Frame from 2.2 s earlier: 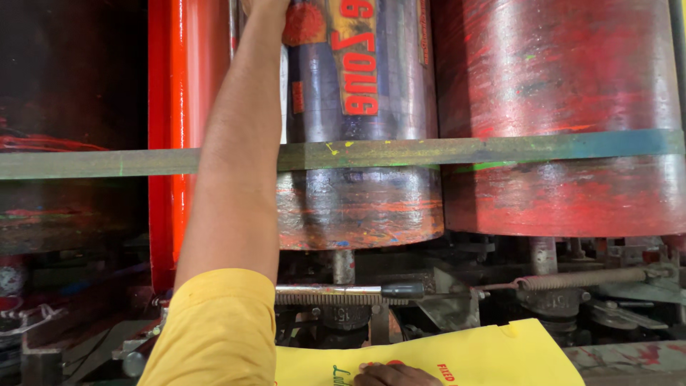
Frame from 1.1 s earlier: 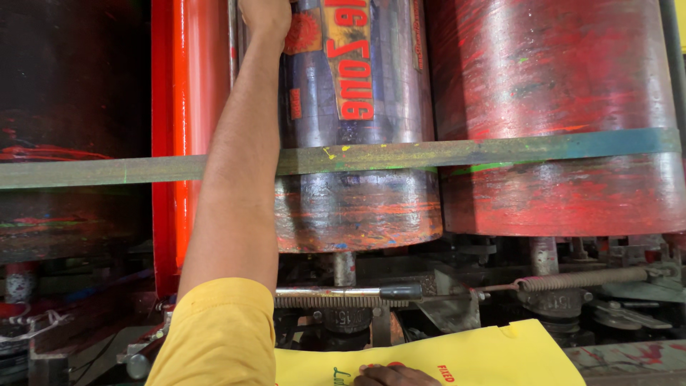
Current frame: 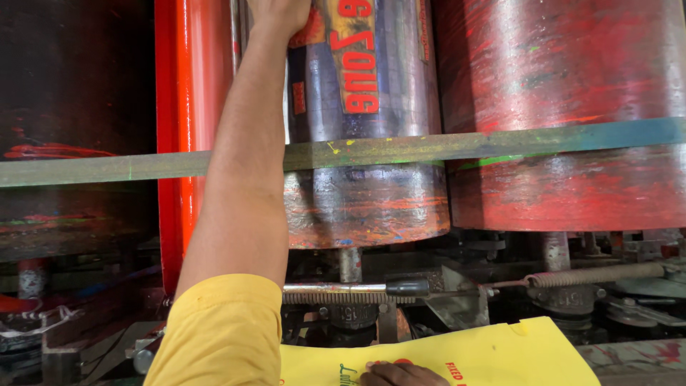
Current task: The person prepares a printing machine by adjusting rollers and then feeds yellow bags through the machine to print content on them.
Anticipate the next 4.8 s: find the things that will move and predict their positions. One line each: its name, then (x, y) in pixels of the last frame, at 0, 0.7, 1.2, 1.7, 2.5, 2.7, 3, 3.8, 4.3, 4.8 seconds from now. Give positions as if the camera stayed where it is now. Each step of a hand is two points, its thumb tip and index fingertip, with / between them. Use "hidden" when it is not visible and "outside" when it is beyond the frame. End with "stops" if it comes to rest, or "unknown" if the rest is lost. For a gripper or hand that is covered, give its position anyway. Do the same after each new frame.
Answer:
yellow bag printed on both sides: (437, 360) (434, 362) (440, 371) outside outside outside outside outside outside outside
chrome lever with black grip: (348, 288) (348, 288) (348, 288) (348, 288) (348, 288) (236, 272) (168, 279) hidden hidden hidden
right hand: outside/(367, 377) outside/(369, 363) outside/(367, 364) outside/(364, 375) outside/(378, 375) outside/(376, 367) outside outside outside outside

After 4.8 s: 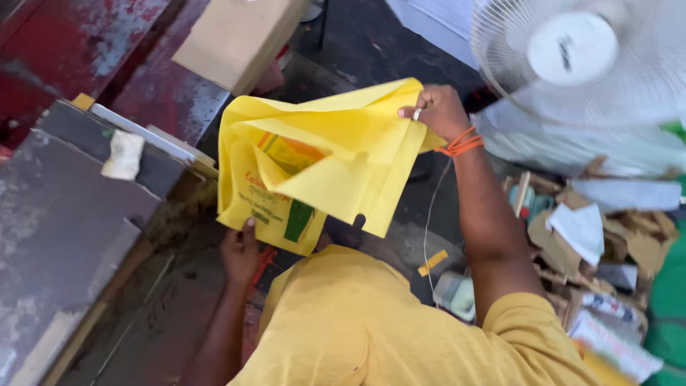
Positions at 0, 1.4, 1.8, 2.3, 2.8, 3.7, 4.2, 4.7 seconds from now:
yellow bag printed on both sides: (316, 161) (233, 103) (240, 113) (264, 155) (326, 191) (372, 274) (363, 321) outside
fresh yellow bag: hidden (115, 20) (84, 32) (79, 22) (103, 18) (103, 18) (103, 18) hidden
left hand: (252, 223)/(254, 219) (282, 127)/(275, 134) (296, 139)/(287, 143) (336, 171)/(317, 179) (370, 203)/(354, 216) (405, 265)/(396, 277) (363, 318)/(340, 324) outside
right hand: (401, 113)/(421, 115) outside (169, 11)/outside (172, 28)/(150, 14) (211, 134)/(217, 136) (213, 135)/(201, 148) (202, 146)/(184, 143) outside

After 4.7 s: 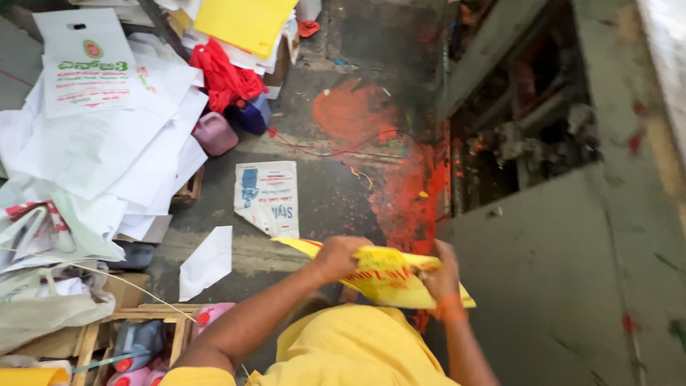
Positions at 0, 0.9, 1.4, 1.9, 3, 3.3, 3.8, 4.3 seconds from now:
yellow bag printed on both sides: (381, 273) outside outside outside hidden hidden hidden hidden
left hand: (364, 256)/(374, 247) (258, 42)/(253, 37) (249, 13)/(246, 9) (247, 5)/outside outside outside outside unknown
right hand: (422, 275)/(434, 251) outside outside outside outside outside outside (507, 278)/(511, 286)

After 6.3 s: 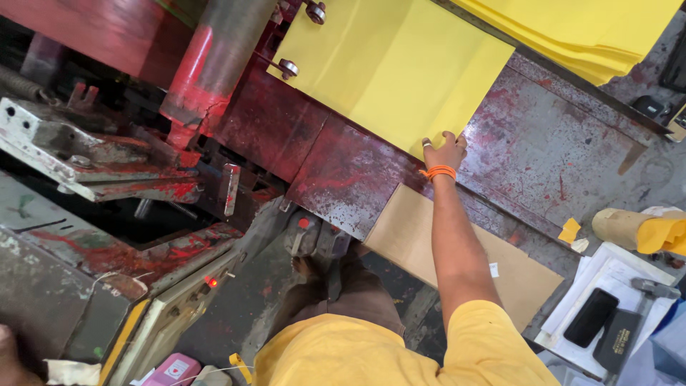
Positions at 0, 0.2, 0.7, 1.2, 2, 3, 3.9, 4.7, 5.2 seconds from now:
fresh yellow bag: (394, 66) (389, 63) (357, 21) stops
right hand: (427, 142)/(446, 134) (431, 147)/(453, 140) (380, 249)/(389, 226) (378, 240)/(387, 220) outside outside outside unknown

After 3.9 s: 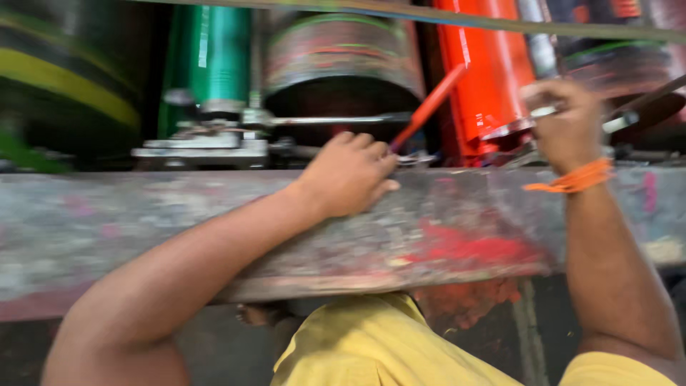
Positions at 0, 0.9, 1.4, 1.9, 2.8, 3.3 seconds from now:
fresh yellow bag: (348, 129) (348, 129) (348, 129) (348, 129) outside outside
left hand: (391, 190)/(388, 169) outside outside outside/(13, 151) outside outside

